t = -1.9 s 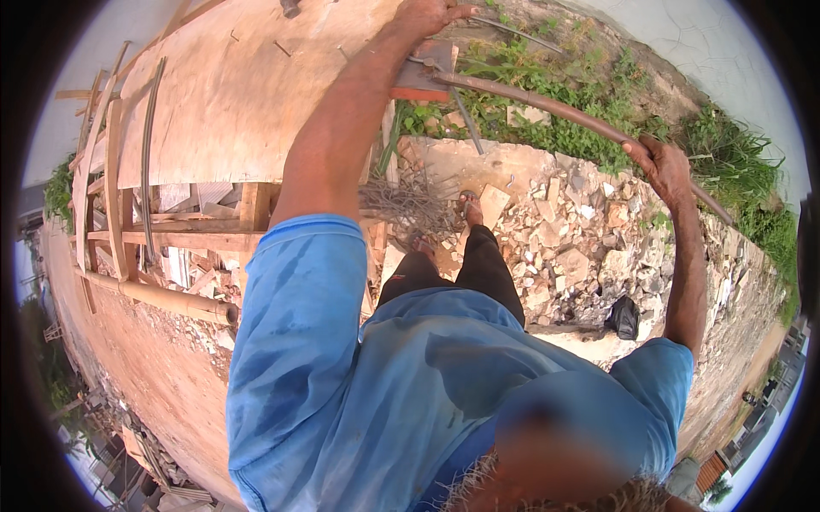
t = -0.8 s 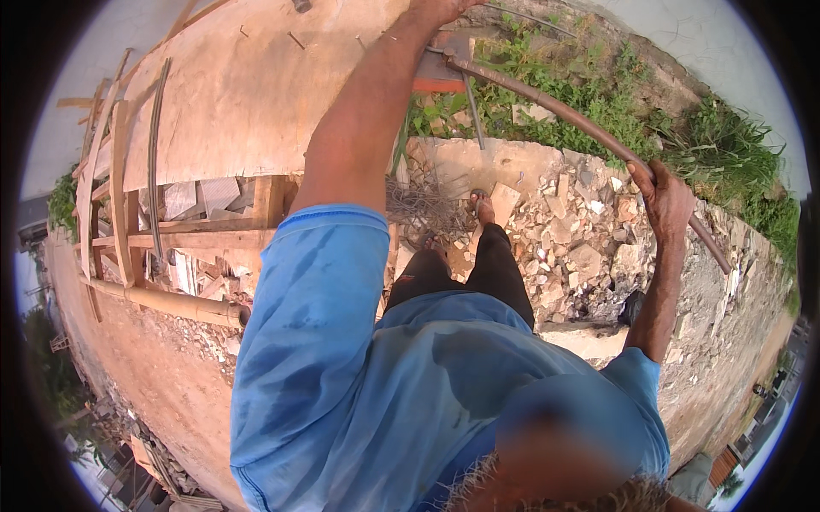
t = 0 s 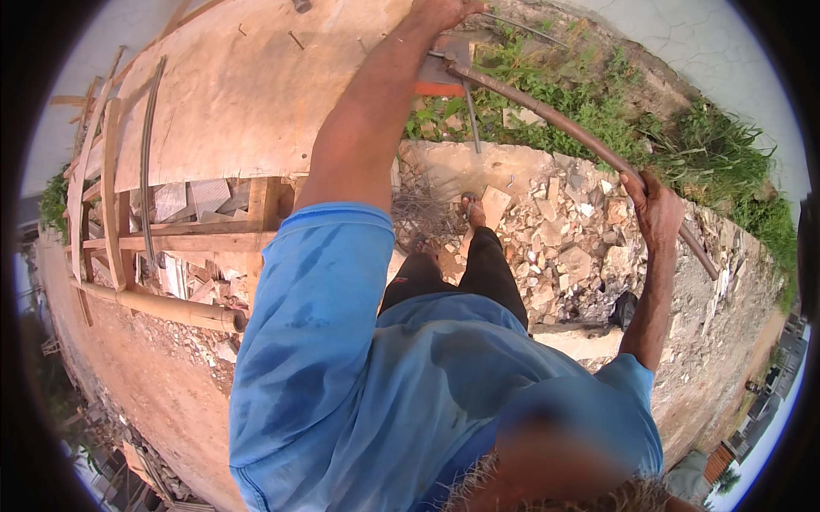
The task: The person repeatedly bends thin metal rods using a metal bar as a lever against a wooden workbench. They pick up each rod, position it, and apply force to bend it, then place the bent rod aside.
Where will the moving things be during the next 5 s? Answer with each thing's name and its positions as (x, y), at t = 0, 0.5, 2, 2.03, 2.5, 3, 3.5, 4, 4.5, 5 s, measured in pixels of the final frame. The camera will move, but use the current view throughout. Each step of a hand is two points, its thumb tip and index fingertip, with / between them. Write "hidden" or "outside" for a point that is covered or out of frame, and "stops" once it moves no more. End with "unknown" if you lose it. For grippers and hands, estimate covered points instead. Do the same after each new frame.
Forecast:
rusty metal bending bar: (596, 146) (574, 184) (578, 201) (576, 202) (577, 206) (578, 131) outside outside (469, 36) (458, 70)
thin metal rod: (433, 54) (434, 50) (460, 59) (460, 59) (443, 55) (412, 50) (397, 49) outside (426, 7) hidden
left hand: (478, 2)/(460, 7) (478, 2)/outside (491, 10)/outside (491, 11)/outside (484, 10)/(461, 5) (471, 12)/(455, 14) (457, 12)/(441, 15) outside outside (460, 4)/(446, 13)
right hand: (623, 174)/(641, 191) (590, 220)/(606, 232) (602, 259)/(615, 274) (597, 260)/(610, 276) (585, 253)/(600, 268) (591, 209)/(597, 212) (513, 15)/(525, 25) outside (532, 56)/(522, 39) (504, 91)/(499, 81)

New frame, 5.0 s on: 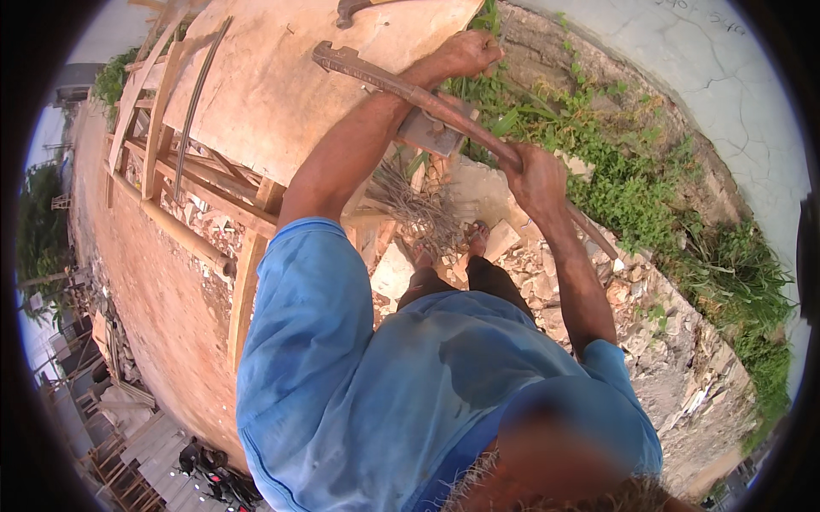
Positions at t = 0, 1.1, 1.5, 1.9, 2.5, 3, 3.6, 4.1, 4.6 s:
rusty metal bending bar: (468, 127) (581, 183) (585, 132) (578, 105) (575, 113) (581, 119) (543, 226) (566, 220) (550, 246)
thin metal rod: hidden (434, 127) (455, 135) (456, 134) (452, 131) (449, 118) (465, 106) (475, 104) (485, 100)
left hand: (505, 54)/(491, 57) (506, 63)/(494, 66) (510, 60)/(499, 63) (512, 60)/(500, 61) (506, 62)/(497, 62) (508, 56)/(498, 58) (516, 51)/(510, 50) (528, 46)/(518, 32) (529, 39)/(524, 33)
right hand: (504, 163)/(506, 149) (613, 213)/(628, 218) (613, 138)/(632, 139) (604, 105)/(626, 94) (600, 118)/(619, 110) (602, 125)/(623, 117) (553, 257)/(568, 277) (570, 247)/(594, 255) (545, 271)/(560, 300)

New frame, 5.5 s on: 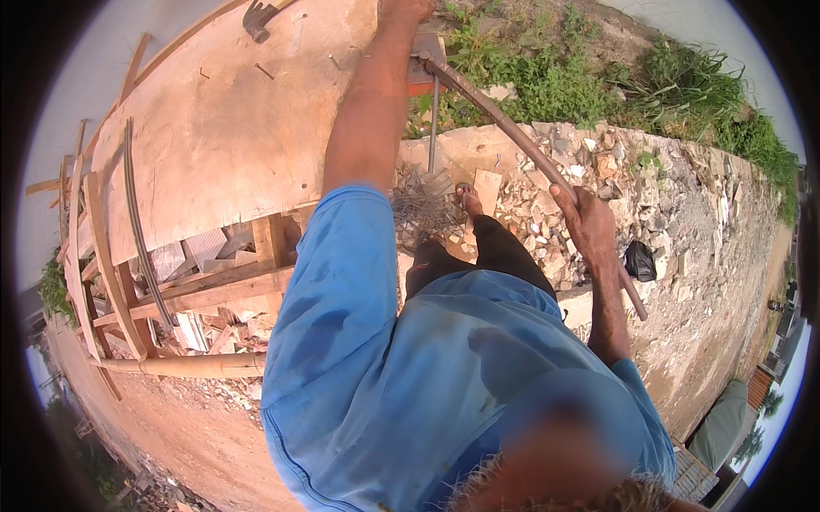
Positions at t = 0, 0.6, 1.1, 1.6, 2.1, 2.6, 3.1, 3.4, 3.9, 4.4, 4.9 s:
rusty metal bending bar: (543, 164) (536, 102) (567, 114) (579, 158) (551, 167) (523, 190) (543, 204) (602, 152) (523, 29) (493, 41) (472, 34)
thin metal rod: (415, 56) (371, 73) (526, 101) hidden hidden hidden hidden hidden hidden hidden hidden
thin metal rod: hidden hidden hidden hidden hidden hidden (151, 235) (133, 220) (402, 55) (404, 64) (398, 64)
left hand: outside outside/(400, 2) (535, 106)/(522, 109) (473, 186)/(461, 183) (468, 243)/(465, 244) (113, 216)/(124, 210) (144, 246)/(145, 251) (136, 219)/(135, 226) (396, 61)/(384, 51) (388, 72)/(378, 62) (379, 75)/(374, 65)
right hand: (554, 189)/(571, 213) (567, 148)/(577, 158) (576, 143)/(582, 155) (589, 177)/(599, 189) (568, 179)/(580, 187) (557, 194)/(568, 203) (565, 209)/(572, 222) (582, 177)/(586, 195) (538, 66)/(529, 62) (529, 77)/(530, 77) (512, 72)/(520, 80)

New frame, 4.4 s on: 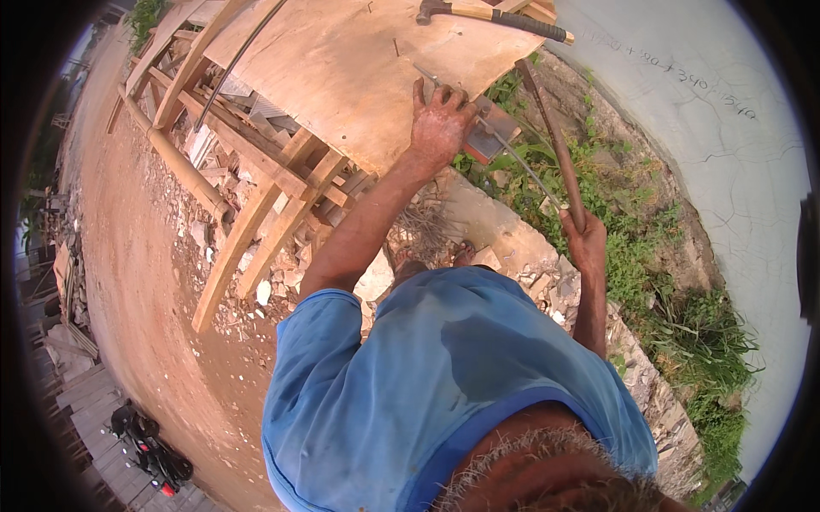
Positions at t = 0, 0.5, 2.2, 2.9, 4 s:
rusty metal bending bar: (565, 166) (555, 148) (595, 161) (603, 178) (532, 295)
thin metal rod: (487, 125) (484, 122) (507, 157) (510, 158) (476, 155)
left hand: (472, 121)/(473, 108) (465, 117)/(469, 108) (468, 117)/(472, 106) (546, 250)/(551, 270) (418, 209)/(418, 223)
right hand: (562, 212)/(566, 214) (553, 197)/(556, 208) (613, 165)/(618, 164) (617, 190)/(621, 190) (522, 274)/(539, 291)

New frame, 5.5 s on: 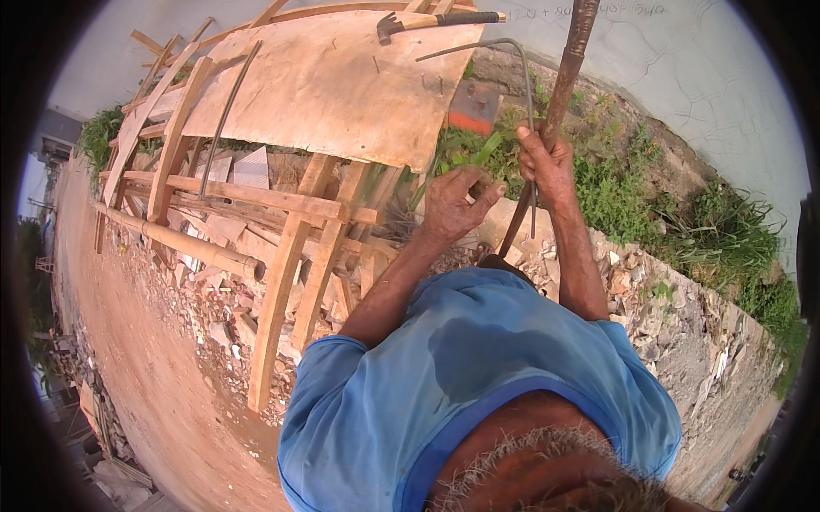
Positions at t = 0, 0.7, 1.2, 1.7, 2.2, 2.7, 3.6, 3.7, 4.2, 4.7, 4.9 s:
rusty metal bending bar: (553, 122) (512, 102) (503, 103) (505, 109) (574, 132) (564, 108) (580, 148) (582, 166) (581, 198) (607, 200) (608, 201)
thin metal rod: (523, 58) (447, 81) (442, 89) (451, 93) (453, 95) (453, 94) (465, 98) (460, 95) (468, 94) stops
left hand: (498, 187)/(486, 174) (409, 119)/(403, 113) (422, 108)/(416, 100) (423, 109)/(420, 104) (424, 106)/(420, 102) (425, 108)/(421, 102) (429, 99)/(420, 101) (426, 101)/(421, 95) (431, 97)/(431, 90) stops
right hand: (521, 130)/(516, 131) (495, 110)/(503, 115) (489, 115)/(498, 120) (491, 118)/(500, 127) (592, 141)/(594, 136) (581, 104)/(579, 98) (596, 153)/(599, 151) (594, 176)/(598, 174) (573, 206)/(587, 211) (644, 239)/(655, 267) (644, 239)/(655, 266)

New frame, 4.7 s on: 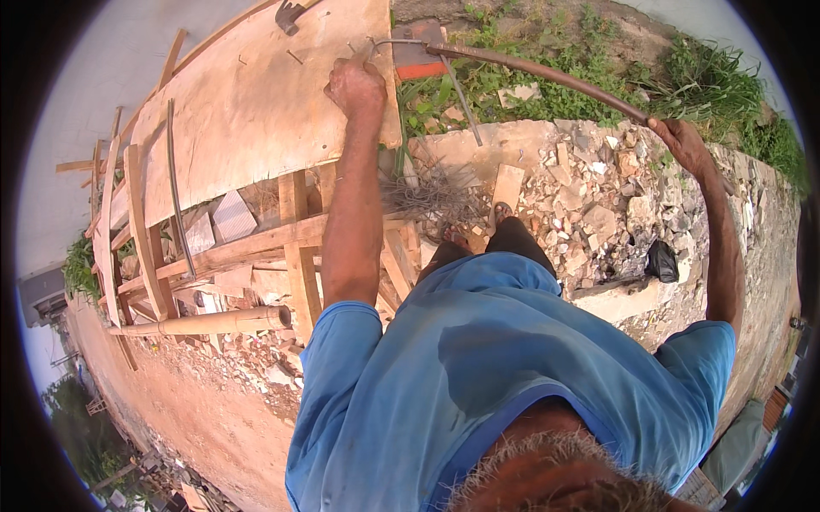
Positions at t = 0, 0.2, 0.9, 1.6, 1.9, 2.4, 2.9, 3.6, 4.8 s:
rusty metal bending bar: (596, 93) (597, 94) (596, 103) (589, 137) (581, 147) (576, 153) (563, 147) (531, 46) outside
thin metal rod: (410, 41) (408, 41) (406, 41) (407, 39) (408, 39) (408, 39) (405, 40) outside (385, 44)
left hand: (369, 64)/(368, 50) (368, 65)/(370, 49) (369, 64)/(368, 53) (401, 58)/(376, 46) (442, 99)/(422, 79) (445, 110)/(434, 94) (450, 90)/(431, 82) (399, 29)/(411, 46) outside/(389, 5)
right hand: (650, 124)/(669, 147) (650, 123)/(668, 146) (649, 135)/(663, 152) (623, 175)/(637, 199) (615, 184)/(624, 206) (607, 194)/(616, 220) (588, 209)/(605, 213) (506, 102)/(500, 90) (468, 15)/(472, 17)

